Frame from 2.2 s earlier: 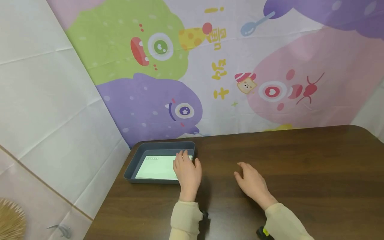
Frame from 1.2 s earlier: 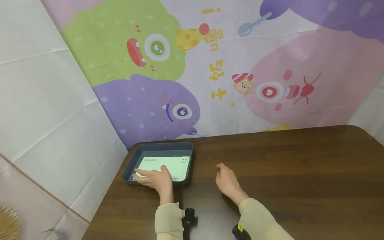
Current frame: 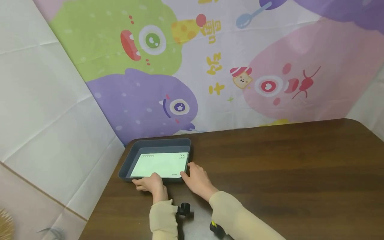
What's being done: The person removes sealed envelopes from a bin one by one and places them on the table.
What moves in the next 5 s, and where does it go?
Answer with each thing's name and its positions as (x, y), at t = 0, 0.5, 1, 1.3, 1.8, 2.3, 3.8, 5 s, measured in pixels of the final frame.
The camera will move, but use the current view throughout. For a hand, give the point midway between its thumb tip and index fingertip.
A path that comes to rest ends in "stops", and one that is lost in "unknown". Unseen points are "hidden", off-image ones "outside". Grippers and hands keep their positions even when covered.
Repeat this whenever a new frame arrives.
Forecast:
dark gray plastic bin: (157, 160) (158, 161) (162, 162) (163, 163) (165, 164) (169, 165) (180, 179) (192, 186)
left hand: (144, 177) (146, 178) (143, 179) (140, 180) (132, 180) (133, 179) (143, 179) (155, 185)
right hand: (184, 166) (188, 166) (190, 168) (193, 169) (196, 171) (199, 172) (213, 186) (229, 181)

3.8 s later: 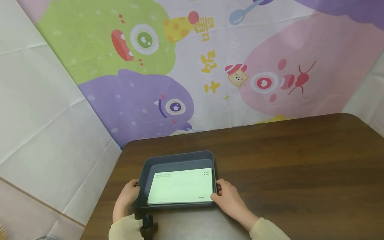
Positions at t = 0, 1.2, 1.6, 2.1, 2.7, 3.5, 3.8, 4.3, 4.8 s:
dark gray plastic bin: (178, 180) (189, 187) (194, 188) stops
pale green envelope: (181, 186) (181, 186) (181, 186) (181, 186) (193, 191) (194, 184) (191, 181) (192, 171) (192, 166)
left hand: (140, 181) (152, 186) (157, 187) (158, 186) unknown
right hand: (211, 186) (227, 181) (229, 183) (220, 179) (215, 183) (215, 177) (215, 169) (219, 161) (219, 154)

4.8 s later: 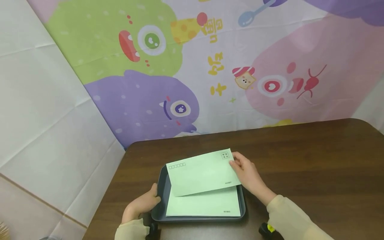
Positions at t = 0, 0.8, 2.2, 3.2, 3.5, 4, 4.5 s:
pale green envelope: (203, 173) (207, 160) (213, 146) (205, 153) stops
right hand: (224, 158) (233, 148) (234, 144) (227, 152) (228, 155) stops

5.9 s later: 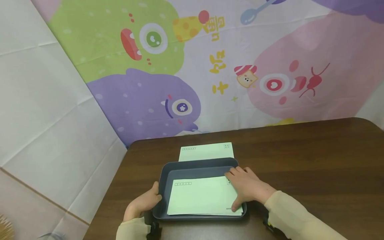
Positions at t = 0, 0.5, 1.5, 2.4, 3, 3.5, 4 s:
pale green envelope: (204, 195) (204, 194) (204, 193) (200, 192) (198, 191) (200, 190) (196, 188)
right hand: (224, 188) (223, 187) (220, 177) (223, 174) (222, 183) (222, 179) (226, 181)

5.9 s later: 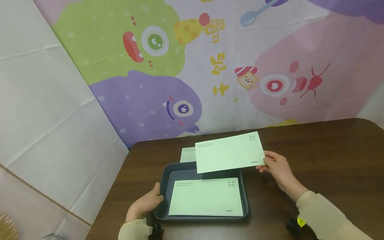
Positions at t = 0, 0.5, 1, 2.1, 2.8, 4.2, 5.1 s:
pale green envelope: (230, 153) (242, 141) (254, 137) (263, 138) stops
right hand: (257, 153) (268, 147) (278, 143) (287, 140) (286, 142) (275, 140) (233, 173)

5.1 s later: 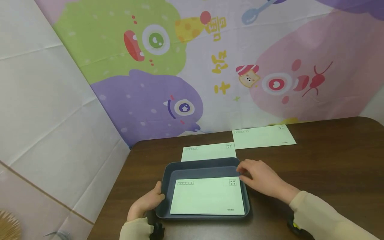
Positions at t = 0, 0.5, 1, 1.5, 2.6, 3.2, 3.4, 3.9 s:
right hand: (234, 172) (231, 178) (227, 184) (228, 185) (227, 181) (225, 174) stops

